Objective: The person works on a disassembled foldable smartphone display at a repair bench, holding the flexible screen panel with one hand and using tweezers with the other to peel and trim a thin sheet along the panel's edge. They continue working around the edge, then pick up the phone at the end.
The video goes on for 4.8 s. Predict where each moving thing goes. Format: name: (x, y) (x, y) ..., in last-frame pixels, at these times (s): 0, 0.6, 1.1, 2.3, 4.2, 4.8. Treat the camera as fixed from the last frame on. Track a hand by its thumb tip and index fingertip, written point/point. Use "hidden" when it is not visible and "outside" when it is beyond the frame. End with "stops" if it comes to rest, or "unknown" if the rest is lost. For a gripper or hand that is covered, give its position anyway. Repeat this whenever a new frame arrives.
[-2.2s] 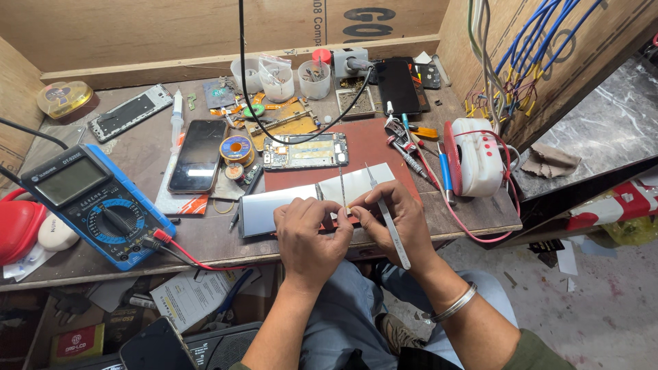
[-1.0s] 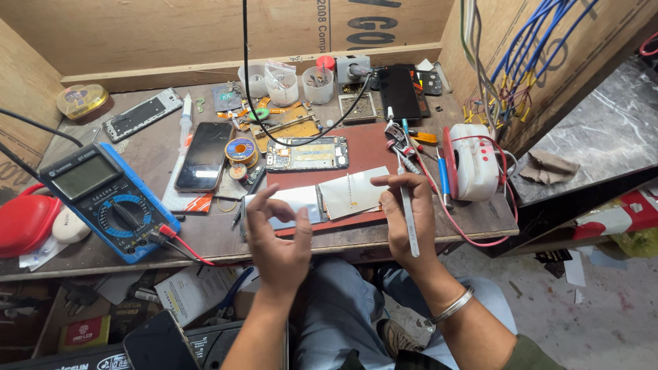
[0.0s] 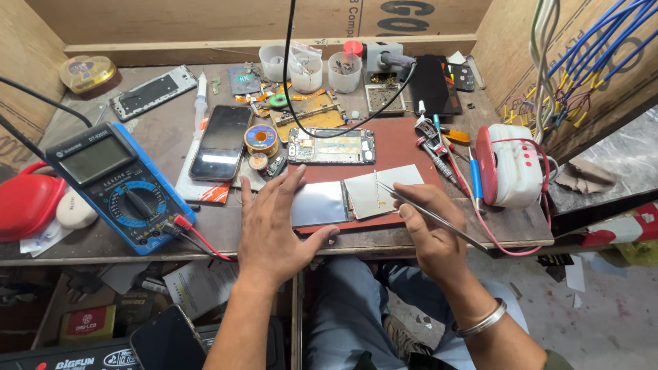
metal tweezers: (432, 216) (416, 224) (417, 220) (424, 228) (427, 221) (423, 228)
unfolded silver and white display panel: (344, 200) (349, 200) (361, 188) stops
left hand: (335, 230)/(300, 165) (342, 228)/(313, 190) (350, 223)/(323, 182) (348, 223)/(317, 182) (347, 223)/(318, 184) (346, 222)/(320, 186)
right hand: (404, 208)/(396, 188) (390, 213)/(387, 196) (393, 208)/(391, 191) (387, 218)/(388, 210) stops

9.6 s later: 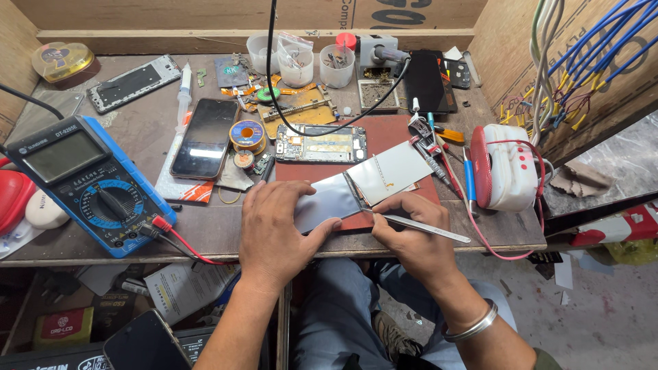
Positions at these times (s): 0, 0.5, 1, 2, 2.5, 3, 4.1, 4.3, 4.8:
metal tweezers: (415, 225) (416, 227) (415, 230) (414, 234) (414, 232) (414, 233) (405, 235) (404, 235) (407, 239)

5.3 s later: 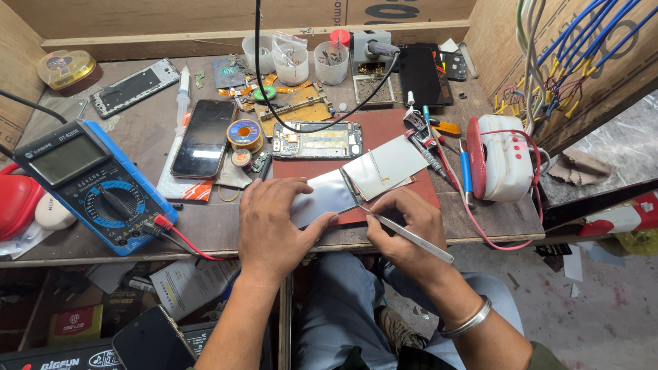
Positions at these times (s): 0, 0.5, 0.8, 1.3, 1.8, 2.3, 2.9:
metal tweezers: (405, 233) (402, 235) (406, 233) (401, 228) (395, 225) (414, 210) (439, 236)
black smartphone in brownish case: (204, 139) (204, 139) (204, 139) (204, 139) (208, 134) (180, 108) (385, 209)
left hand: (334, 217)/(306, 193) (334, 218)/(306, 193) (333, 217)/(306, 187) (235, 153)/(206, 123) (225, 157)/(171, 98) (220, 136)/(124, 94) (401, 257)/(338, 196)
right hand: (370, 218)/(377, 211) (369, 216)/(376, 209) (368, 215)/(378, 210) (367, 212)/(376, 206) (364, 212)/(373, 200) (378, 198)/(383, 190) (420, 248)/(399, 232)

